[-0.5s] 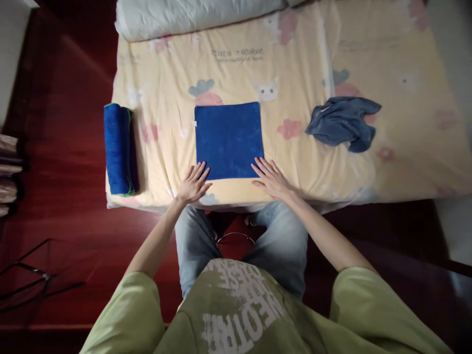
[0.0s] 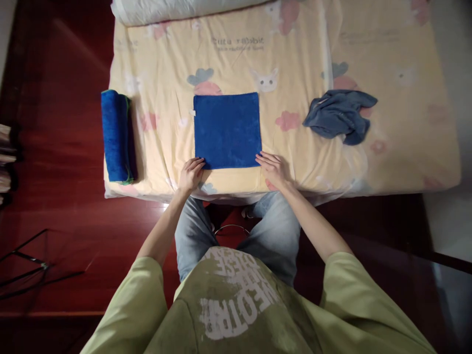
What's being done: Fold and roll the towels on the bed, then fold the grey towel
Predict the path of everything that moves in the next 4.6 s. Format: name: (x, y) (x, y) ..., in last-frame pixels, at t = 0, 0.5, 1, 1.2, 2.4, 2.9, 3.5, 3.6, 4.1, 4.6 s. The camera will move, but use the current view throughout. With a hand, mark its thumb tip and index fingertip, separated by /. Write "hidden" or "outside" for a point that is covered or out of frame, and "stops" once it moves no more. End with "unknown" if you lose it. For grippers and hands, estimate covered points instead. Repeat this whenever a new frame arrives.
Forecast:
small blue square towel: (227, 131) (228, 142) (228, 138) (229, 138) (229, 141) (229, 149) (229, 149) (229, 148) (230, 151) (231, 156)
left hand: (201, 168)/(207, 164) (198, 178)/(203, 176) (197, 164)/(197, 163) (197, 163)/(196, 161) (199, 176)/(205, 168) (196, 174)/(199, 171) (199, 173)/(202, 169) (202, 176)/(206, 170) (200, 181)/(208, 173) (199, 170)/(199, 166)
right hand: (263, 163)/(253, 161) (267, 175)/(258, 173) (258, 159)/(264, 163) (258, 158)/(265, 162) (267, 176)/(255, 165) (264, 169)/(262, 168) (262, 166)/(260, 164) (260, 171)/(255, 167) (263, 175)/(252, 170) (261, 169)/(261, 166)

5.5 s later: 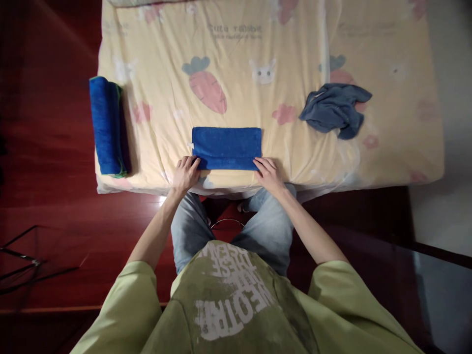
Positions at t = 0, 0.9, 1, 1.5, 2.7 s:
left hand: (197, 170)/(202, 161) (193, 163)/(195, 158) (194, 165)/(199, 160) (197, 169)/(202, 159) (217, 163)/(221, 148)
right hand: (256, 170)/(249, 160) (254, 156)/(258, 154) (255, 157)/(254, 156) (257, 164)/(248, 156) (252, 148)/(257, 149)

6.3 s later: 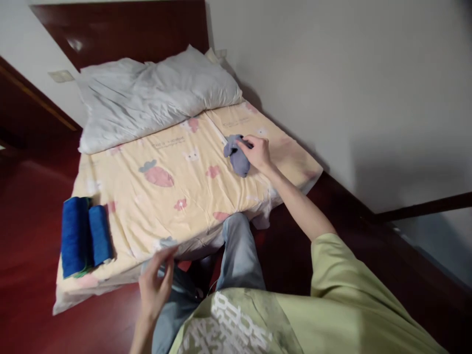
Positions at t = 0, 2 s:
long grey towel: (238, 155) (189, 260)
right hand: (237, 140)/(239, 145) (307, 174)/(303, 170)

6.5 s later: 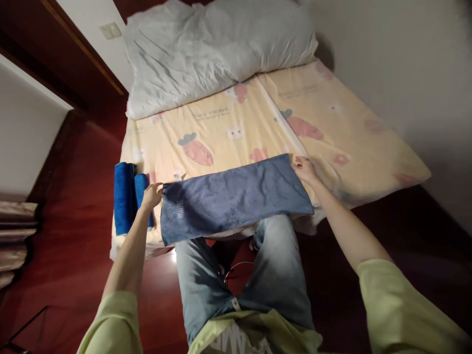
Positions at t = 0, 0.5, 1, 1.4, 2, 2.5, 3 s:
long grey towel: (232, 199) (234, 195) (230, 190) stops
left hand: (161, 190)/(163, 185) (157, 176)/(157, 177) (201, 175)/(199, 165) (190, 177)/(185, 170) (186, 221)/(181, 209) (166, 233)/(175, 228) (171, 236)/(178, 227)
right hand: (290, 164)/(291, 159) (287, 147)/(289, 154) (234, 163)/(236, 151) (247, 168)/(249, 157) (294, 201)/(297, 190) (303, 199)/(311, 197) (296, 198)/(302, 188)

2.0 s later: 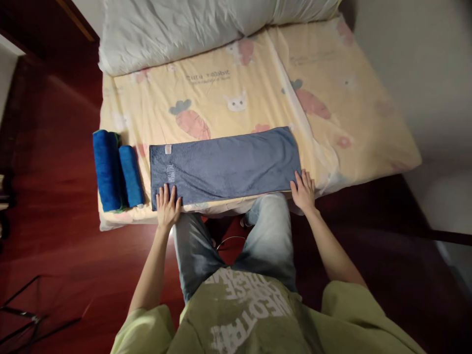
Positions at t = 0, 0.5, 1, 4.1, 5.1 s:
left hand: (180, 198)/(175, 186) (159, 210)/(168, 205) (164, 213)/(171, 204) unknown
right hand: (291, 182)/(295, 171) (299, 180)/(307, 178) (294, 179)/(301, 169) (266, 131)/(268, 119) (221, 129)/(221, 126)

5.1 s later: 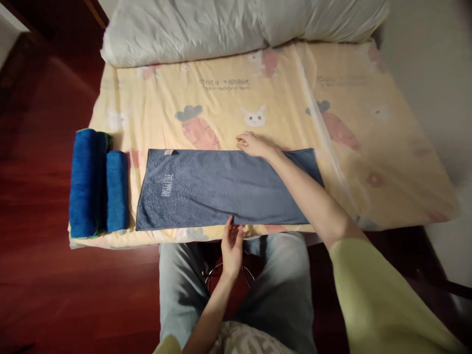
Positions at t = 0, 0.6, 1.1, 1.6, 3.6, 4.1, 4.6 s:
long grey towel: (230, 188) (232, 189) (231, 183) (198, 133) (246, 154) (233, 160) (226, 191)
left hand: (243, 228)/(233, 216) (244, 224)/(237, 219) (227, 228)/(225, 226) unknown
right hand: (234, 145)/(234, 141) (225, 160)/(227, 152) (231, 143)/(234, 137) unknown

